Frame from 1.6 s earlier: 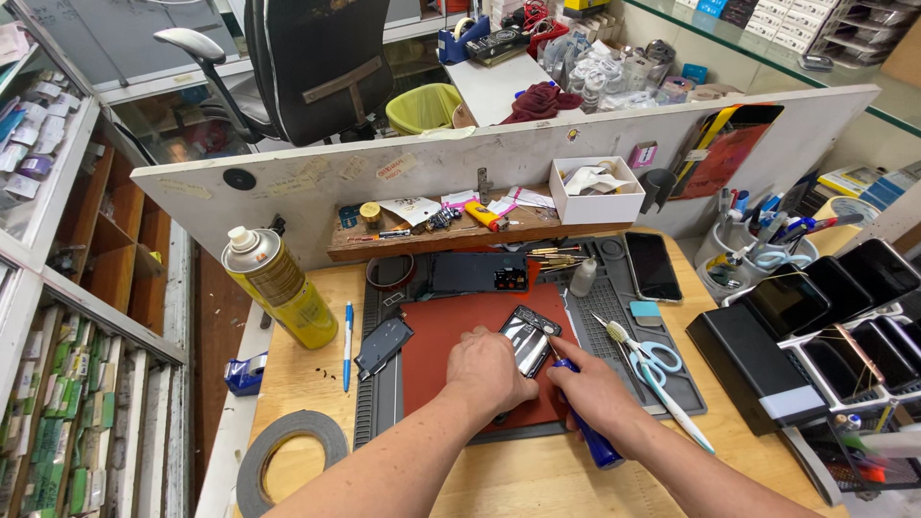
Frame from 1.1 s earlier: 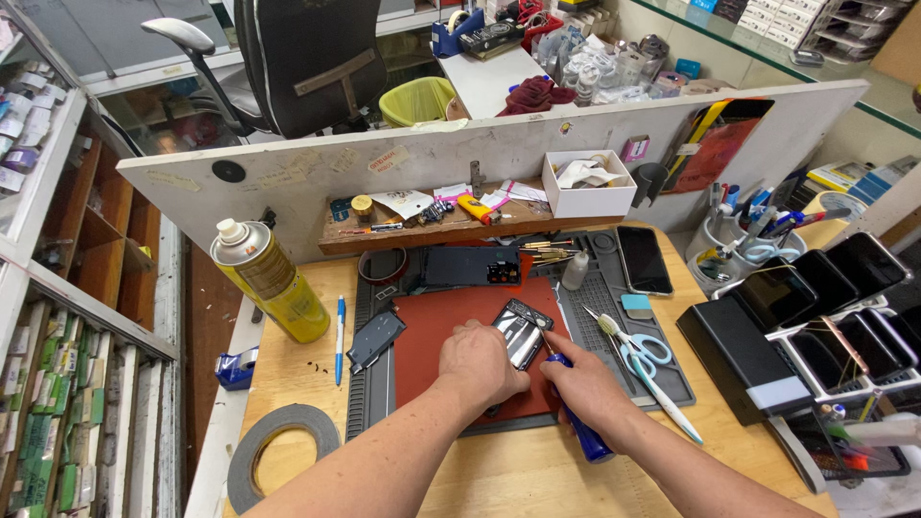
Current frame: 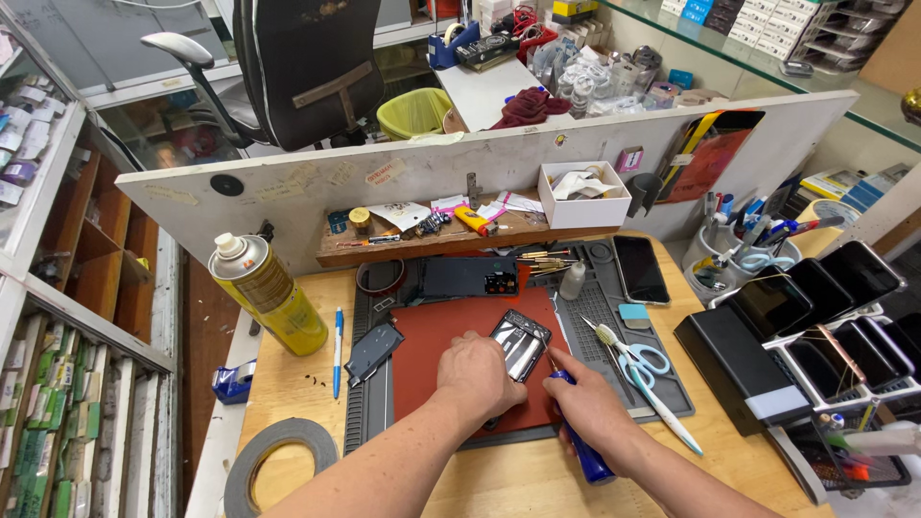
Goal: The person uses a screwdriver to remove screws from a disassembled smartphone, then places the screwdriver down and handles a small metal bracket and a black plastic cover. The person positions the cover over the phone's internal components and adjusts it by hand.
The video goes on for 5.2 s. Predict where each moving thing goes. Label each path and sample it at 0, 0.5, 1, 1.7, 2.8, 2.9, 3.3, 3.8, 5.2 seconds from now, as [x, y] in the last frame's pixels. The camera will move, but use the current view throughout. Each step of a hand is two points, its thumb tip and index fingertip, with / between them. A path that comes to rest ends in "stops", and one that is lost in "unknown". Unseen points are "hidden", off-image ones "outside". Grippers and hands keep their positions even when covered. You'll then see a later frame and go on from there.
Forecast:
blue-handled screwdriver: [583, 442] [583, 442] [585, 446] [590, 452] [576, 422] [574, 423] [570, 427] stops
right hand: [548, 385]/[552, 351] [550, 386]/[555, 353] [551, 387]/[556, 355] [555, 390]/[561, 359] [539, 373]/[535, 341] stops

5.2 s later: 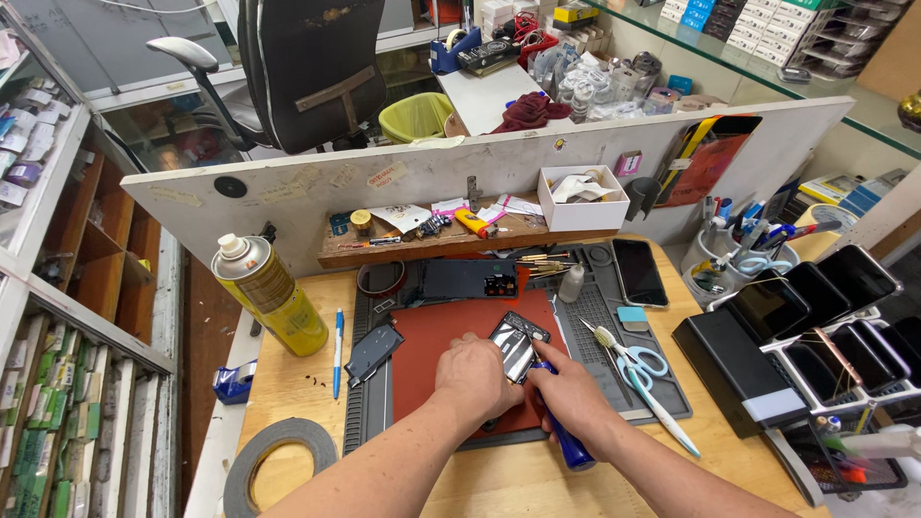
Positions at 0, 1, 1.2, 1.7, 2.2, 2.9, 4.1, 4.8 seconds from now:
blue-handled screwdriver: [563, 427] [580, 424] [560, 422] [471, 429] [433, 440] [447, 422] [533, 412] [540, 412]
disassembled smartphone: [511, 353] [489, 365] stops
left hand: [516, 394]/[484, 366] [503, 353]/[471, 346] [467, 301]/[484, 307] [418, 302]/[428, 302] [439, 312]/[447, 311] [412, 304]/[416, 305] [324, 348]/[342, 352] [296, 383]/[294, 382]
right hand: [533, 378]/[534, 343] [538, 369]/[535, 343] [526, 369]/[506, 342] [443, 377]/[444, 385] [429, 384]/[449, 400] [424, 373]/[442, 378] [484, 378]/[490, 371] [501, 374]/[511, 359]

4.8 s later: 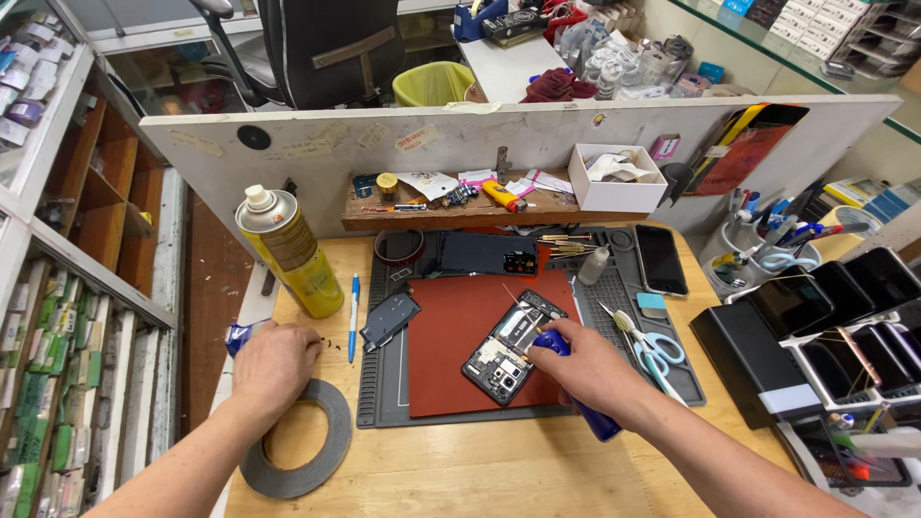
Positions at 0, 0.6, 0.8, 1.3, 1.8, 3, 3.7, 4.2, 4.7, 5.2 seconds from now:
blue-handled screwdriver: [581, 393] [612, 410] [626, 413] [612, 419] [678, 384] hidden [734, 390] stops
disassembled smartphone: [514, 347] [514, 347] [514, 347] [529, 349] [530, 349] [536, 325] [516, 342] [524, 348] [530, 352] [527, 364]
left hand: [320, 347]/[318, 346] [406, 325]/[410, 303] [498, 382]/[468, 309] [515, 426]/[479, 336] [515, 416]/[474, 362] [459, 344]/[474, 269] [494, 341]/[508, 323] [501, 345]/[515, 329] [508, 347]/[521, 333] [510, 358]/[523, 346]
right hand: [531, 353]/[539, 340] [574, 357]/[582, 331] [590, 357]/[593, 331] [577, 369]/[575, 336] [647, 350]/[671, 340] [600, 292]/[570, 304] [536, 332]/[527, 324] [537, 303]/[534, 304] [545, 286]/[539, 289] [542, 298]/[544, 288]

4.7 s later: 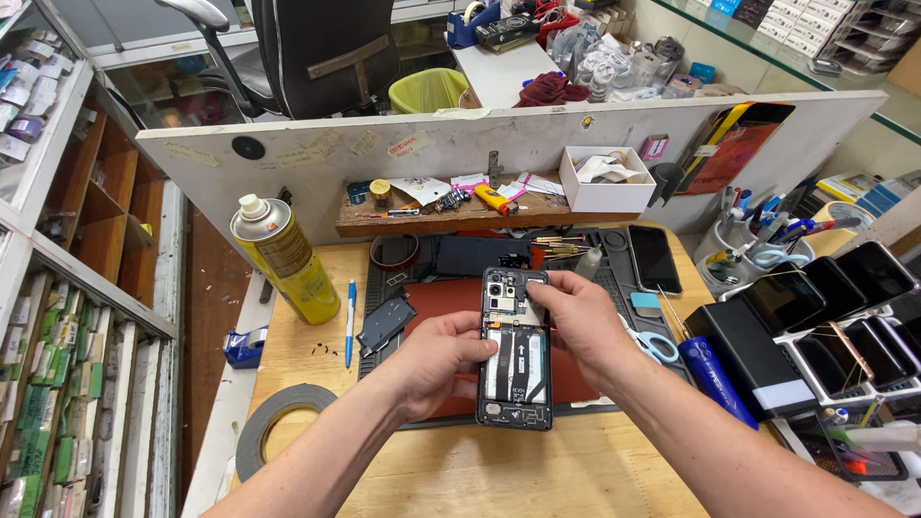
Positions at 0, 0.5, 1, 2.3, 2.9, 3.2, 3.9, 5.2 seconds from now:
disassembled smartphone: [514, 348] [512, 361] [509, 371] [503, 353] [485, 360] [483, 358] [487, 345] [487, 345]
left hand: [494, 344]/[507, 330] [496, 355]/[509, 343] [493, 365]/[508, 353] [485, 393]/[478, 329] [467, 407]/[448, 359] [462, 406]/[445, 367] [532, 328]/[518, 308] [563, 325]/[559, 324]
right hand: [529, 284]/[523, 287] [526, 295]/[528, 286] [547, 296]/[549, 297] [627, 329]/[628, 331] [549, 359]/[552, 366] [540, 373]/[545, 370] [607, 254]/[607, 250] [646, 238]/[648, 236]

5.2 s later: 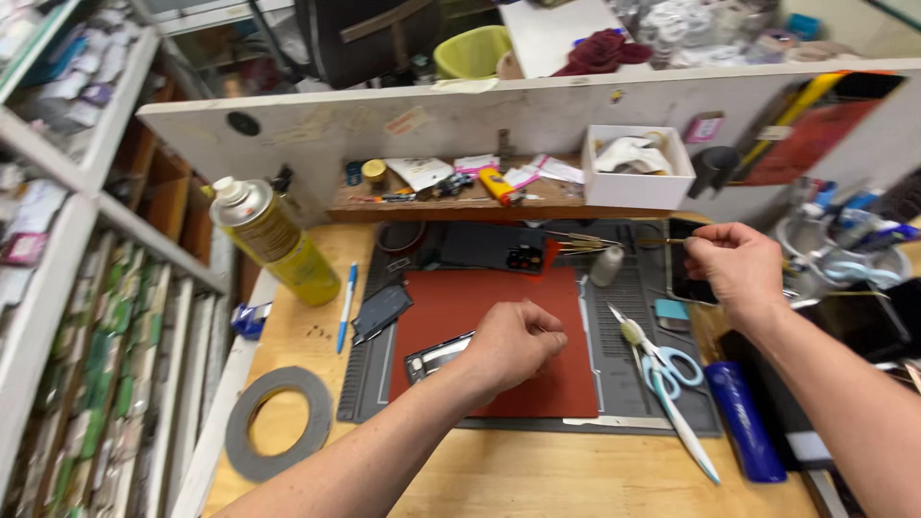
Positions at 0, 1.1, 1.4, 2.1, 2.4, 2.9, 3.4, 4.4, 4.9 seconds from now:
slim brass hand tool: hidden hidden hidden hidden hidden [678, 283] [659, 315] [569, 354] [592, 380]
left hand: [563, 340]/[562, 337] [568, 325]/[567, 314] [551, 319]/[548, 310] [551, 327]/[549, 322] [558, 318]/[555, 307] [650, 325]/[651, 266] [555, 352]/[564, 313] [480, 334]/[472, 314] [491, 284]/[490, 225]
right hand: [689, 240]/[693, 238] [658, 210]/[656, 211] [606, 239]/[607, 226] [602, 251]/[600, 240] [655, 247]/[656, 238] [691, 301]/[698, 287] [639, 329]/[636, 322] [567, 349]/[572, 330] [590, 373]/[597, 352]

